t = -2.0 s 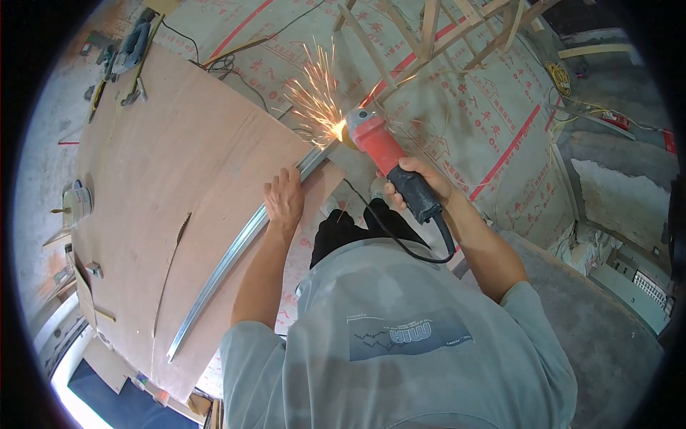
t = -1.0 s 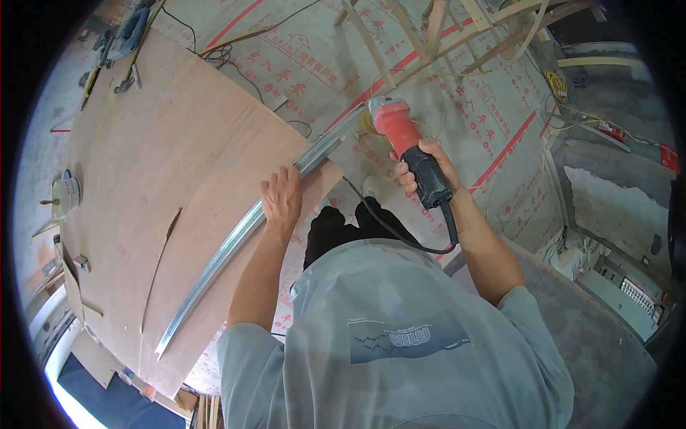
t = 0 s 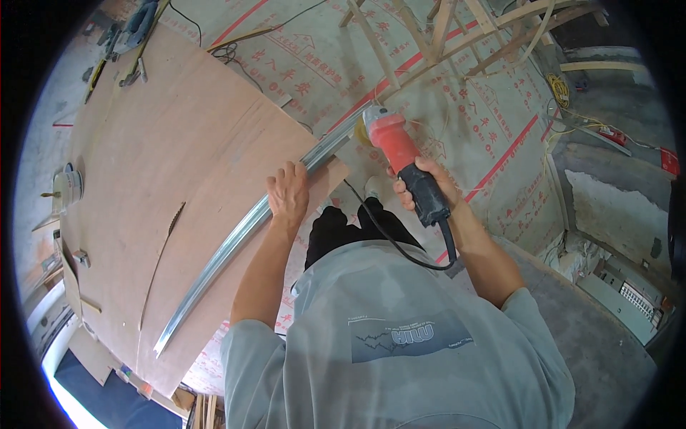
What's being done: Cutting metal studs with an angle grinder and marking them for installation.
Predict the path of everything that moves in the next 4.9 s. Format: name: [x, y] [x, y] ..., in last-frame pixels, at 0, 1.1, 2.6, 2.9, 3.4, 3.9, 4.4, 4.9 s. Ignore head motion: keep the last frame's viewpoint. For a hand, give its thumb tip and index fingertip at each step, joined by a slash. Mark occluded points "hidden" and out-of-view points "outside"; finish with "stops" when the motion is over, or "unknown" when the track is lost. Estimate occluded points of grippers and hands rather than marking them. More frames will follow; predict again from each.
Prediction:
red and black angle grinder: [403, 161] [325, 140] [372, 144] [411, 140] [386, 148] [323, 118] [331, 123] [331, 126]
galvanized metal stud: [243, 232] hidden [232, 208] [233, 209] [262, 197] [270, 191] stops
left hand: [299, 177]/[299, 175] [272, 182]/[267, 168] [278, 174]/[268, 152] [276, 178]/[263, 158] [267, 204]/[262, 182] stops
right hand: [420, 156]/[392, 171] [303, 142]/[308, 152] [376, 143]/[361, 157] [419, 137]/[392, 143] [382, 147]/[368, 153] [302, 125]/[321, 129] [307, 125]/[322, 131] [310, 126]/[323, 133]

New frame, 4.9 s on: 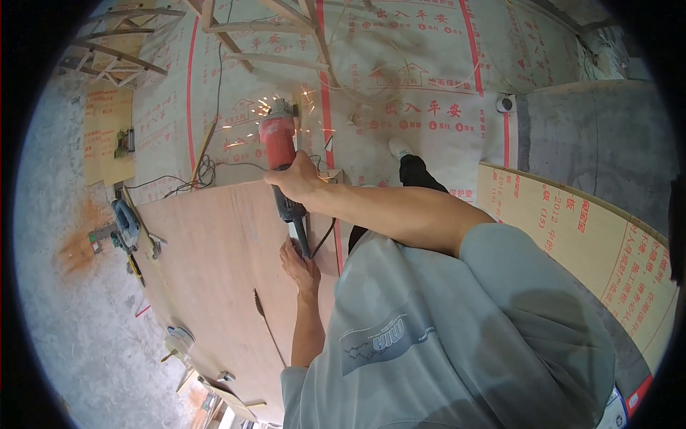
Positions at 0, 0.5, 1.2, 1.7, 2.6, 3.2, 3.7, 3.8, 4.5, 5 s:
red and black angle grinder: [283, 161] [284, 161] [281, 164] [282, 165] [283, 168] [283, 163] [312, 178] [317, 173] [334, 160] [337, 160]
galvanized metal stud: [307, 232] [302, 237] [302, 236] [302, 237] [302, 240] [298, 243] [303, 247] [305, 250] stops
left hand: [305, 248]/[289, 235] [306, 247]/[289, 236] [304, 245]/[291, 235] [305, 244]/[293, 235] [305, 245]/[291, 236] [308, 244]/[292, 235] [315, 241]/[292, 237] stops
right hand: [267, 178]/[286, 169] [267, 181]/[281, 177] [266, 179]/[278, 177] [265, 181]/[281, 176] [268, 183]/[282, 181] [269, 182]/[286, 174] [329, 199]/[326, 168] [333, 192]/[328, 163] [351, 179]/[343, 153] [354, 178]/[347, 153]

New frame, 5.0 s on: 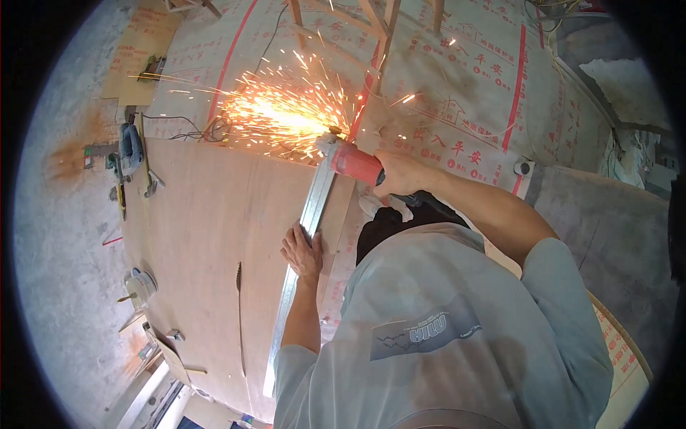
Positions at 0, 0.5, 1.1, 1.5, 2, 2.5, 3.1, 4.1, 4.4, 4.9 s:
red and black angle grinder: [369, 169] [379, 169] [404, 152] [404, 160] [405, 158] [420, 157] [343, 175] [313, 179] [312, 179] [310, 185]
galvanized metal stud: [301, 245] [300, 243] [297, 238] [298, 238] [301, 242] [296, 245] [311, 218] hidden hidden hidden
left hand: [317, 234]/[296, 220] [316, 233]/[295, 220] [299, 233]/[298, 221] [301, 233]/[299, 220] [315, 239]/[298, 224] [311, 237]/[293, 223] [316, 219]/[310, 220] unknown
right hand: [379, 192]/[379, 166] [387, 192]/[387, 170] [423, 152]/[396, 165] [422, 160]/[394, 173] [424, 159]/[396, 172] [435, 155]/[411, 169] [325, 185]/[330, 190] [295, 187]/[307, 188] [290, 188]/[310, 176] [292, 188]/[301, 193]

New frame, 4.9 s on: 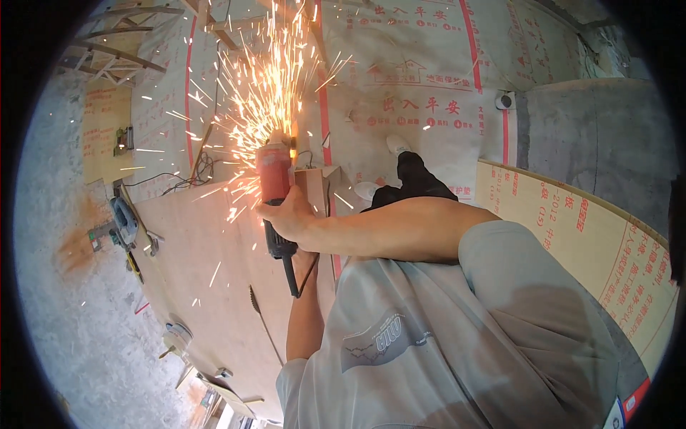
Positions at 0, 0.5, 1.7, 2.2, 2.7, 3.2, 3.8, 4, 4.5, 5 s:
red and black angle grinder: [278, 193] [276, 193] [273, 186] [336, 146] [305, 151] [236, 164] [191, 142] [164, 122] [138, 116] [120, 122]
galvanized metal stud: hidden hidden [286, 227] [288, 236] [287, 234] [286, 226] [293, 292] [293, 292] [293, 292] [296, 266]
right hand: [260, 202]/[273, 204] [261, 207]/[276, 206] [269, 193]/[281, 191] [345, 146]/[354, 150] [327, 153]/[337, 153] [255, 180]/[267, 170] [226, 125]/[243, 126] [198, 100]/[219, 105] [152, 103]/[178, 96] [143, 108]/[149, 103]

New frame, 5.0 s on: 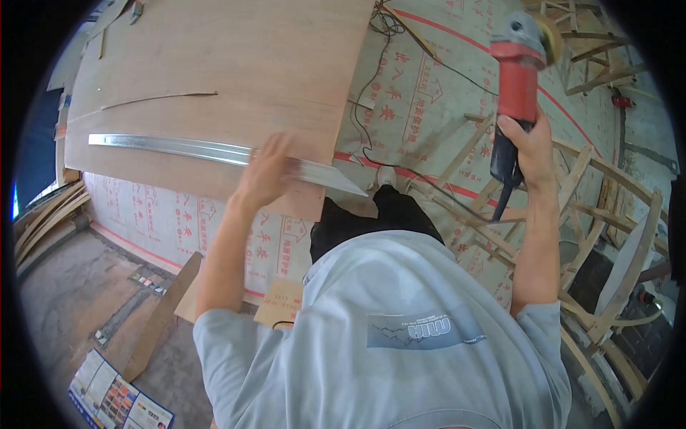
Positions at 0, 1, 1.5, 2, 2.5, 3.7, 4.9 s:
red and black angle grinder: [518, 102] outside outside stops
galvanized metal stud: [234, 154] [98, 75] [98, 212] [146, 156] [174, 185] [346, 157] [365, 169]
left hand: [294, 175]/[301, 143] [89, 74]/[72, 72] [69, 122]/[56, 136] [129, 91]/[105, 117] [146, 125]/[137, 154] [348, 160]/[346, 163] [362, 173]/[362, 185]
right hand: [503, 113]/[502, 106] outside [279, 3]/outside outside outside outside outside

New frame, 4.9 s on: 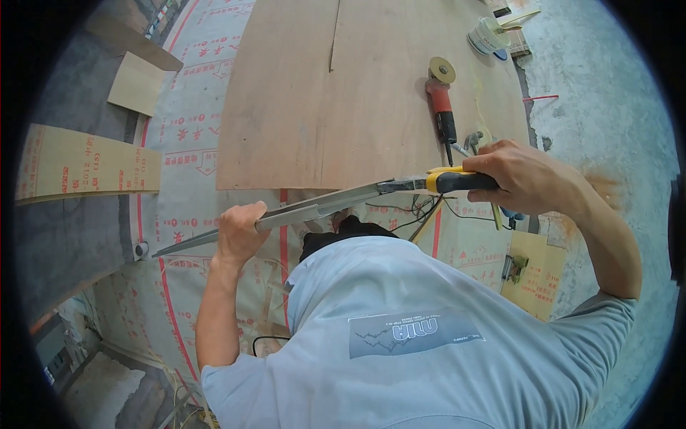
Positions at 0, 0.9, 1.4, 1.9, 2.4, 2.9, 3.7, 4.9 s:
galvanized metal stud: [273, 219] [249, 212] [257, 188] [261, 198] [271, 202] [270, 177] [293, 190] [308, 202]
yellow and black pliers: [437, 181] [400, 182] [386, 175] [388, 174] [381, 166] [410, 184] [414, 169] [430, 189]
left hand: [269, 218]/[258, 220] [257, 219]/[248, 218] [262, 197]/[254, 194] [261, 205]/[255, 195] [264, 212]/[261, 191] [276, 182]/[258, 154] [287, 190]/[287, 174] [298, 195]/[305, 184]
right hand: [473, 198]/[481, 187] [428, 214]/[430, 201] [392, 219]/[384, 214] [392, 214]/[392, 204] [393, 206]/[388, 180] [421, 223]/[413, 219] [452, 201]/[464, 193] [464, 213]/[471, 201]

